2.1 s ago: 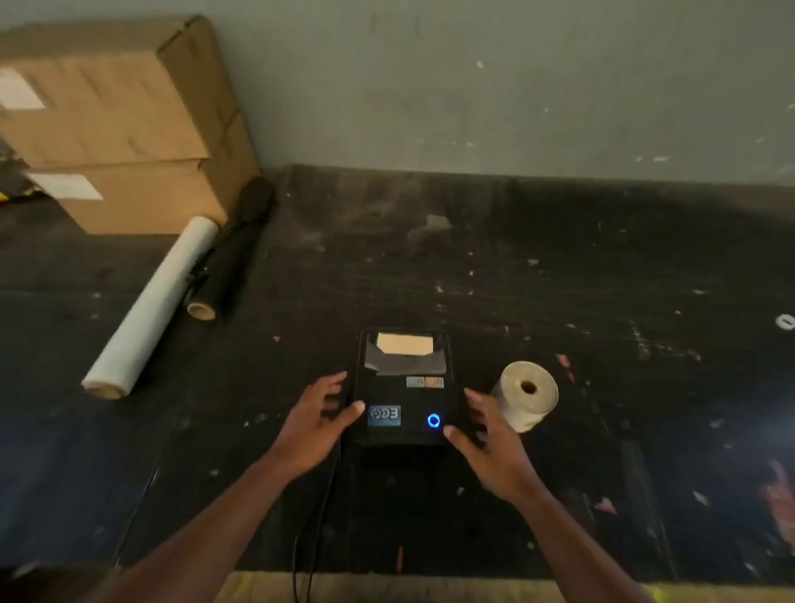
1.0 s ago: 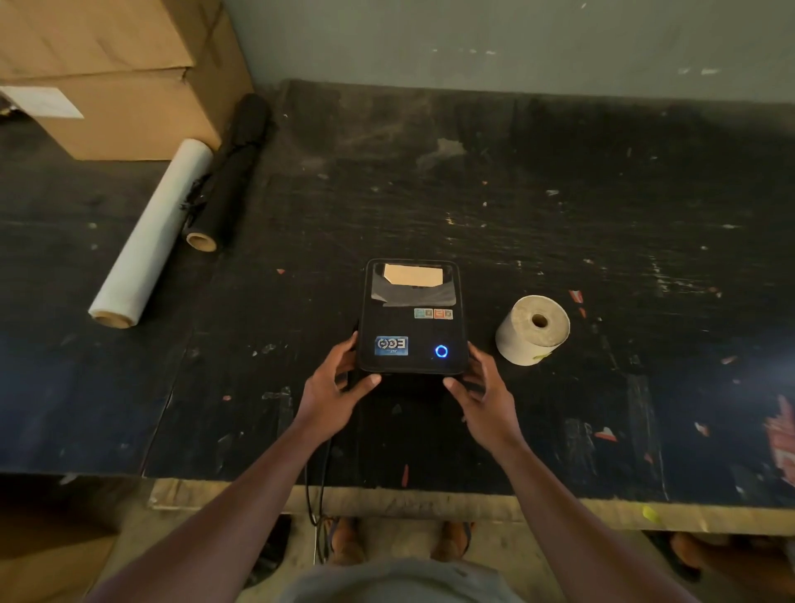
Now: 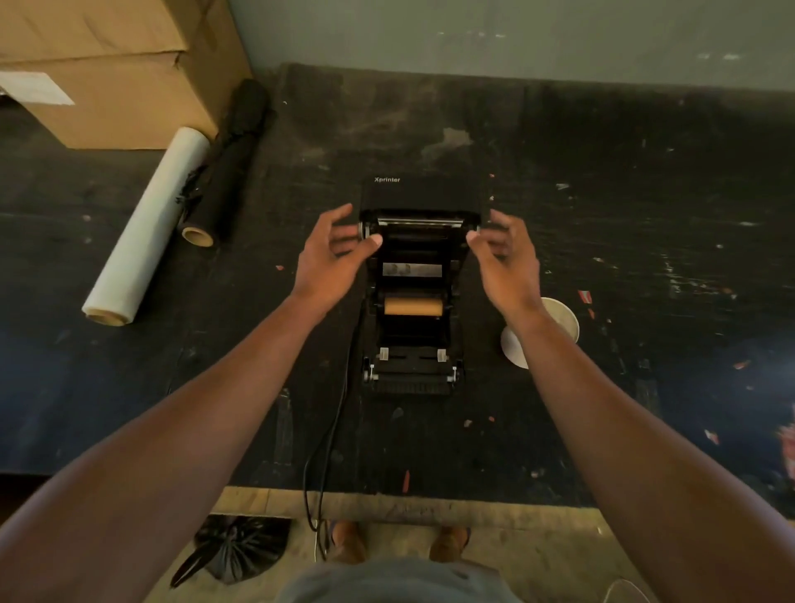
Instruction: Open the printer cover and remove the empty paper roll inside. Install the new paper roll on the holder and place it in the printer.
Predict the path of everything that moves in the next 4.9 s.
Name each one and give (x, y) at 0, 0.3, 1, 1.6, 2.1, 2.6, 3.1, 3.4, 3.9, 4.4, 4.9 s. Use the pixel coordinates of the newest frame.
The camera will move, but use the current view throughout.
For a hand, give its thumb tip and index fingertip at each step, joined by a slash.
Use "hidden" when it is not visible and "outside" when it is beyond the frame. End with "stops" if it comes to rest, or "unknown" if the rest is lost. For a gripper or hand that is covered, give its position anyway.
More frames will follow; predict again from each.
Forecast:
empty brown cardboard core: (412, 306) (412, 306) (414, 284) (464, 392) (525, 419) (616, 461) (623, 453) (620, 461) (594, 446) (588, 438) (595, 437)
white paper roll: (544, 332) (544, 332) (544, 332) (544, 332) (544, 332) (544, 332) (544, 332) (547, 332) (539, 331) (544, 334) (545, 349)
black roll holder spindle: (378, 306) (378, 306) (407, 283) (453, 389) (512, 414) (524, 405) (524, 433) stops
flat black spindle end guide: (448, 306) (448, 306) (450, 288) (542, 404) (583, 422) (608, 436) hidden hidden hidden hidden hidden
small yellow tape piece: (547, 362) (547, 362) (547, 362) (547, 362) (547, 362) (547, 362) (547, 362) (550, 359) (554, 354) (558, 349) (568, 360)
left hand: (379, 238)/(350, 207) (365, 290)/(352, 259) (377, 279)/(379, 267) (427, 379)/(422, 370) (493, 399)/(487, 392) (504, 380)/(496, 371) (527, 398)/(514, 377) (566, 362)/(551, 322) (553, 363)/(544, 325) (561, 335)/(537, 324) (546, 346)/(528, 346)
right hand: (470, 234)/(491, 215) (469, 287)/(480, 258) (446, 294)/(446, 281) (535, 409)/(534, 400) (567, 417)/(576, 402) (633, 485)/(625, 469) (636, 475)/(630, 462) (635, 483)/(626, 470) (592, 462)/(602, 449) (585, 420)/(596, 407) (574, 375)/(580, 354)

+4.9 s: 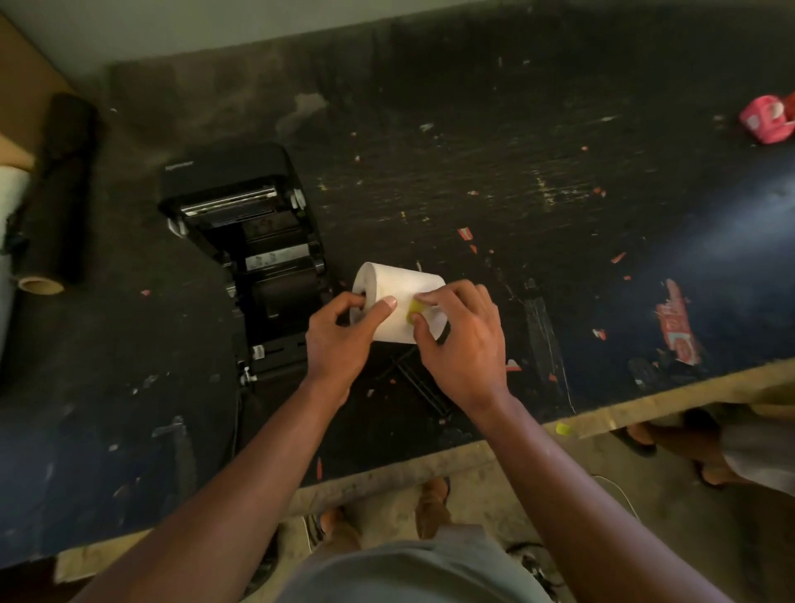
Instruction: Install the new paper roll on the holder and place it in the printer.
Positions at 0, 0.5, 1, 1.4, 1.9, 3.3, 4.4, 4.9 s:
white paper roll: (400, 302) (372, 304) (338, 310) (313, 323) (293, 325) (383, 313) (560, 321) (587, 347)
black roll holder spindle: (421, 384) (421, 384) (421, 384) (428, 394) (397, 285) hidden (506, 308) (535, 329)
small yellow tape piece: (416, 307) (446, 337) (450, 376) stops
left hand: (388, 300)/(379, 305) (351, 302)/(347, 311) (305, 310)/(306, 316) (276, 321)/(279, 313) (237, 336)/(256, 321) (349, 317)/(336, 305) (475, 332)/(471, 312) (460, 331)/(466, 313)
right hand: (418, 321)/(423, 298) (452, 335)/(455, 334) (449, 373)/(452, 353) (401, 368)/(381, 361) (437, 277)/(440, 261) (418, 305)/(422, 304) (600, 322)/(598, 325) (626, 347)/(622, 350)

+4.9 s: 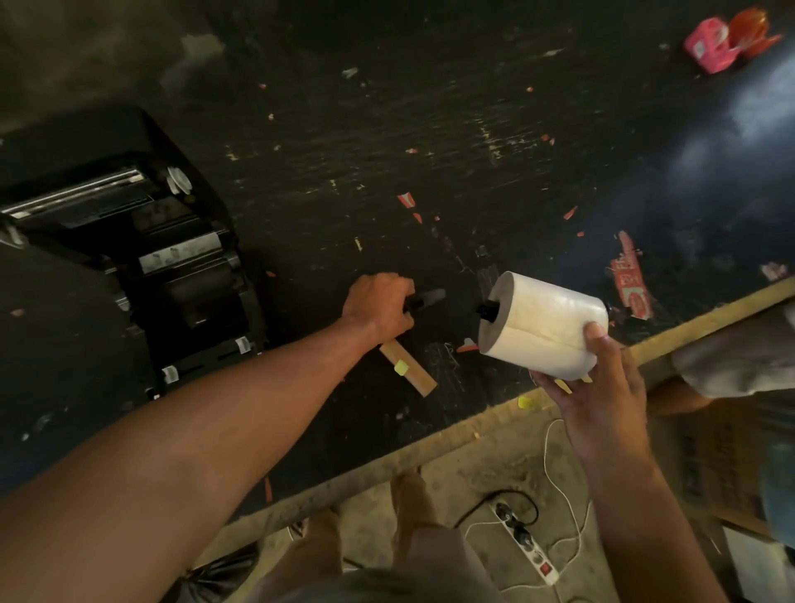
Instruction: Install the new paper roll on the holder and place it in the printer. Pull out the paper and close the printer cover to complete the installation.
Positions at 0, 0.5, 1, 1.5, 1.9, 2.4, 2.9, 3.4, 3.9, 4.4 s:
white paper roll: (544, 326) (508, 311) (399, 310) (300, 325) (192, 359) (81, 375) (149, 304) (181, 297) (178, 302) (177, 307)
black roll holder spindle: (488, 310) (453, 297) (329, 303) (263, 315) (208, 325) (133, 338) hidden hidden hidden hidden
flat black spindle end guide: (422, 300) (403, 246) (336, 297) (243, 332) hidden hidden hidden hidden hidden hidden
left hand: (410, 315)/(415, 293) (388, 267)/(401, 245) (318, 319)/(330, 283) (215, 350)/(231, 313) (134, 390)/(148, 365) (44, 425)/(62, 402) (117, 338)/(90, 320) (143, 322)/(123, 305) (153, 325)/(137, 310) (144, 339)/(148, 344)
right hand: (586, 327)/(581, 327) (552, 313)/(547, 317) (438, 306)/(437, 305) (322, 321)/(347, 306) (203, 348)/(244, 317) (91, 380)/(129, 323) (188, 306)/(206, 271) (211, 298)/(230, 271) (212, 304)/(218, 290) (221, 320)/(225, 313)

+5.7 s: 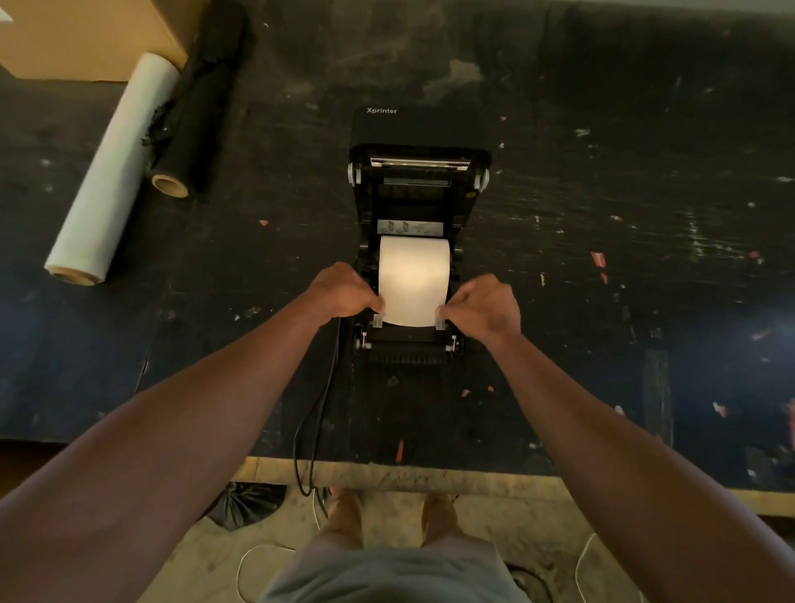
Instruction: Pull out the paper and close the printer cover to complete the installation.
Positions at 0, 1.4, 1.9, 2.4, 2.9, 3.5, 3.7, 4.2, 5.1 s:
left hand: (384, 310)/(370, 301) (397, 355)/(407, 320) (399, 369)/(406, 332) (405, 371)/(403, 323) (407, 364)/(405, 315) (403, 388)/(402, 330) (405, 386)/(407, 340) (385, 363)/(403, 342) (386, 389)/(396, 375)
right hand: (443, 310)/(449, 308) (418, 354)/(414, 333) (401, 388)/(410, 326) (386, 396)/(399, 331) (396, 376)/(409, 315) (394, 396)/(406, 330) (404, 392)/(409, 342) (430, 370)/(416, 347) (431, 393)/(421, 378)

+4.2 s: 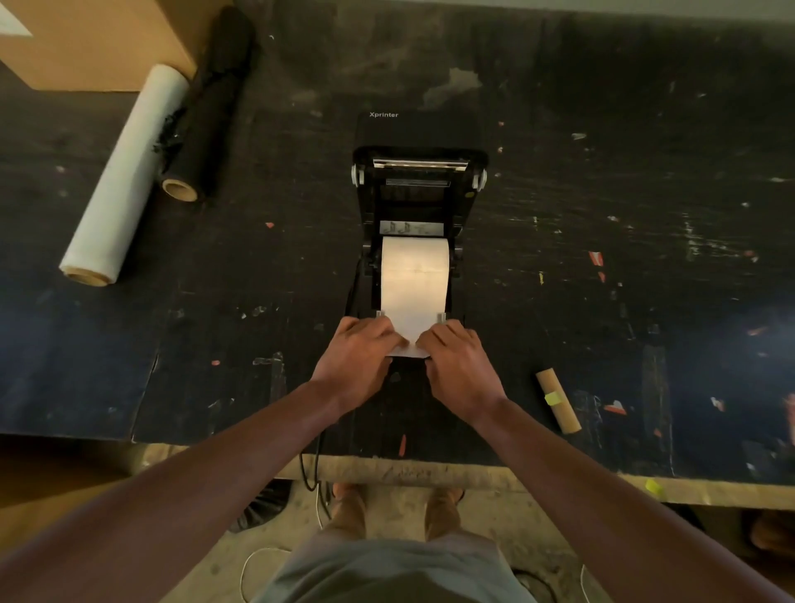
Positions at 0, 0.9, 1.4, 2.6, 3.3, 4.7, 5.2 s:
black printer cover: (420, 162) (420, 162) (420, 160) (414, 284) stops
left hand: (388, 357)/(406, 337) (389, 382)/(398, 369) (348, 133)/(341, 126) (358, 342)/(349, 305) stops
right hand: (431, 364)/(418, 343) (432, 386)/(423, 372) (489, 123)/(479, 156) (464, 349)/(477, 309) stops

